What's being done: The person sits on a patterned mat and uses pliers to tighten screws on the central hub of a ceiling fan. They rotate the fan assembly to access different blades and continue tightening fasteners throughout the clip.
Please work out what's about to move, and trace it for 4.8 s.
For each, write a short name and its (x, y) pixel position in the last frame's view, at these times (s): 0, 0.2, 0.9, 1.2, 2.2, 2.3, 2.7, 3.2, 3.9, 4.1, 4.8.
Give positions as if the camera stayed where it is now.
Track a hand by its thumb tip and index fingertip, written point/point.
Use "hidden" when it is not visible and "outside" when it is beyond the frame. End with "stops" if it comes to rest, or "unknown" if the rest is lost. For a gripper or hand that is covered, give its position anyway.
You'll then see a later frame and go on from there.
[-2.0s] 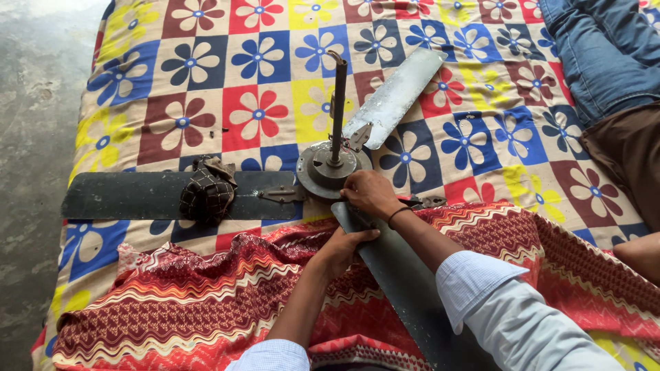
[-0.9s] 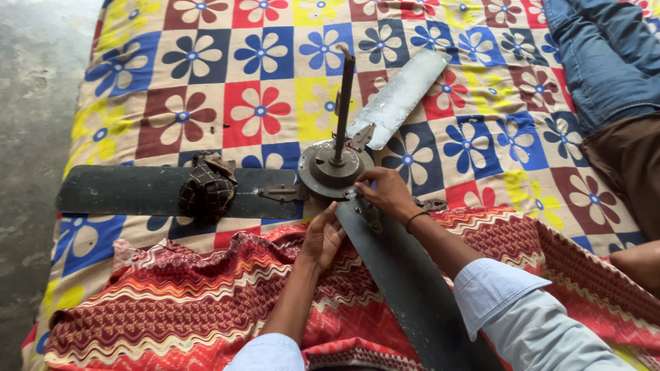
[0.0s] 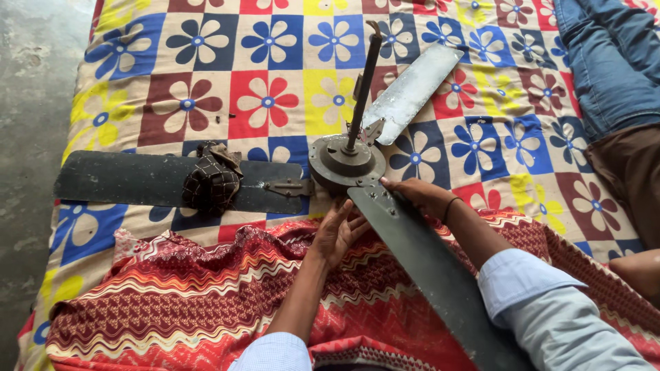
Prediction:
dark metal fan blade: (433, 276) (424, 283) (418, 283) (422, 284) (418, 286) (414, 288) (412, 289) (409, 289) (409, 292) (406, 288) (403, 289)
left hand: (347, 203)/(357, 193) (348, 201)/(356, 195) (373, 208)/(373, 207) (361, 199)/(357, 200) (338, 193)/(352, 194) (334, 191)/(347, 193) (344, 189)/(339, 183) (354, 188)/(353, 183) (352, 191)/(354, 186) (351, 189)/(352, 185) (349, 188)/(345, 182)
right hand: (382, 180)/(389, 204) (379, 185)/(391, 207) (369, 178)/(384, 175) (353, 185)/(364, 182) (363, 175)/(362, 170) (367, 175)/(368, 172) (366, 181)/(381, 183) (368, 185)/(384, 207) (378, 159)/(370, 189) (374, 158)/(373, 166) (364, 166)/(364, 181)

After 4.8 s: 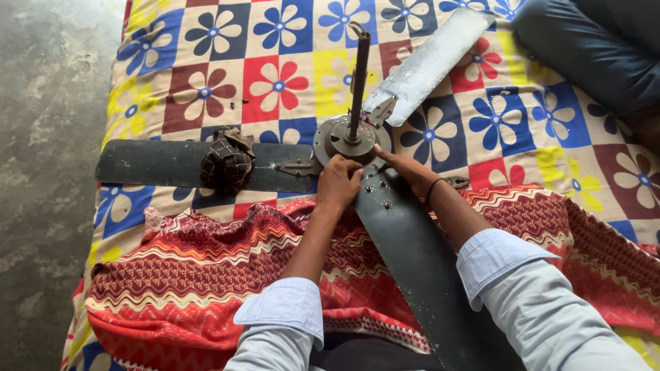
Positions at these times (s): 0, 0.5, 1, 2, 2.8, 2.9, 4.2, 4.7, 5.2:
dark metal fan blade: (420, 270) (417, 274) (419, 275) (416, 270) (412, 263) (412, 261) hidden hidden (411, 241)
black checked cloth: (227, 163) (227, 163) (227, 163) (227, 163) (227, 163) (227, 163) (227, 163) (227, 163) (270, 180)
left hand: (362, 170)/(358, 165) (360, 171)/(357, 169) (361, 171)/(360, 168) (358, 176)/(353, 173) (361, 174)/(357, 169) (362, 171)/(353, 171) (295, 173)/(293, 174) (285, 168)/(279, 167) (272, 172)/(272, 176)
right hand: (378, 148)/(380, 164) (362, 162)/(368, 162) (366, 167)/(369, 166) (370, 164)/(373, 166) (366, 163)/(371, 163) (368, 163)/(372, 164) (291, 140)/(286, 139) (276, 135)/(267, 131) (378, 146)/(375, 144)

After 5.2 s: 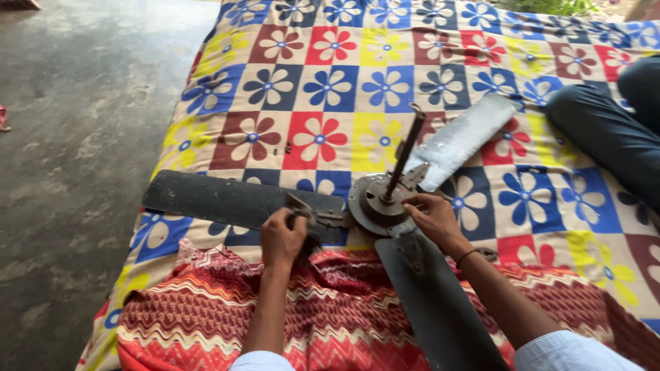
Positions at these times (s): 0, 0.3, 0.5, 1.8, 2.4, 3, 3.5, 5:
dark metal fan blade: (435, 307) (444, 316) (444, 320) (430, 113) (260, 187) (245, 203) stops
black checked cloth: (303, 229) (364, 324) (364, 320) (364, 320) (364, 320) (364, 320) (364, 320) (399, 206)
left hand: (303, 219)/(302, 222) (383, 279)/(366, 289) (377, 267)/(373, 259) (356, 254)/(357, 236) (316, 230)/(315, 222) (308, 224)/(302, 217) (311, 232)/(317, 246) (357, 221)/(335, 209)
right hand: (408, 206)/(405, 202) (420, 232)/(427, 238) (418, 236)/(418, 242) (399, 254)/(420, 255) (335, 208)/(331, 209) (397, 232)/(398, 239) (411, 228)/(402, 238) (395, 223)/(408, 203)

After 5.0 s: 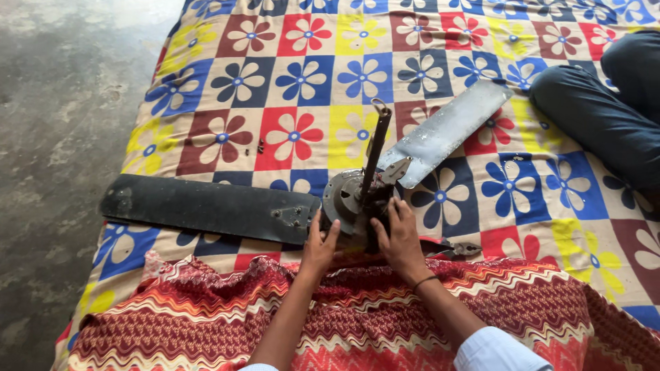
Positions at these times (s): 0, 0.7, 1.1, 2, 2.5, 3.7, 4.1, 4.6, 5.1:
ceiling fan motor with downrod and one blade: (360, 202) (366, 209) (367, 211) (370, 205) (381, 210) (377, 210) (379, 211) (375, 208) (378, 203)
black checked cloth: (379, 206) (388, 213) (389, 212) (378, 230) (369, 224) (349, 200) (349, 202) (346, 198) (388, 221)
left hand: (338, 223)/(317, 211) (360, 245)/(331, 222) (363, 263)/(333, 230) (343, 210)/(331, 179) (359, 241)/(346, 200) (335, 224)/(340, 218) (339, 214)/(337, 208) (337, 214)/(340, 202) (379, 219)/(376, 224)
right hand: (378, 223)/(392, 201) (396, 217)/(400, 207) (405, 207)/(395, 194) (393, 230)/(391, 214) (374, 228)/(371, 213) (366, 250)/(406, 191) (365, 249)/(406, 195) (372, 249)/(403, 192) (390, 240)/(391, 200)

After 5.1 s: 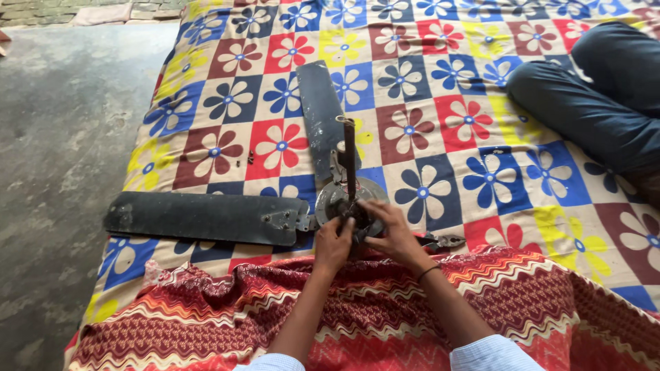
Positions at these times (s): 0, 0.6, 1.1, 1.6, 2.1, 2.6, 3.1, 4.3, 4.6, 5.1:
black checked cloth: (358, 222) (379, 207) (380, 207) (379, 208) (372, 190) (380, 225) (370, 190) (364, 204) (349, 229) (383, 206)
left hand: (353, 221)/(352, 226) (351, 252)/(335, 230) (347, 259)/(333, 236) (367, 252)/(311, 220) (366, 257)/(312, 220) (363, 253)/(309, 217) (362, 255)/(309, 218) (359, 255)/(304, 218) (354, 251)/(302, 218) (339, 251)/(315, 232)
right hand: (365, 241)/(364, 202) (386, 212)/(383, 196) (380, 216)/(379, 206) (383, 211)/(379, 199) (375, 195)/(371, 179) (384, 233)/(382, 222) (373, 195)/(361, 183) (360, 219)/(357, 207) (353, 239)/(347, 224) (386, 218)/(380, 204)

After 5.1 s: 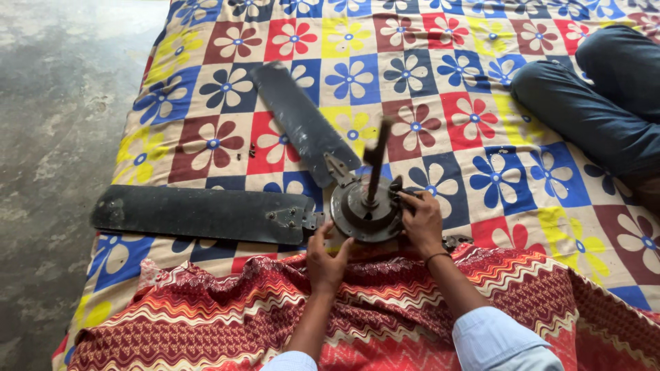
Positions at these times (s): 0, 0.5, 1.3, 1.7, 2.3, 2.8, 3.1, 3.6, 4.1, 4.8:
black checked cloth: (400, 196) (359, 202) (357, 217) (353, 190) (349, 200) (347, 204) (394, 207) (385, 180) (398, 202) (386, 181)
left hand: (354, 242)/(328, 221) (354, 239)/(328, 215) (349, 242)/(326, 214) (351, 243)/(331, 221) (342, 233)/(330, 216) (345, 239)/(328, 212) (358, 242)/(327, 212) (368, 252)/(322, 213) (353, 235)/(317, 206) (368, 241)/(319, 206)
right hand: (403, 208)/(397, 194) (363, 226)/(355, 208) (356, 253)/(338, 226) (328, 201)/(318, 177) (345, 230)/(347, 228) (348, 231)/(347, 229) (394, 225)/(394, 219) (390, 181)/(379, 169) (402, 212)/(397, 200) (391, 191)/(383, 178)

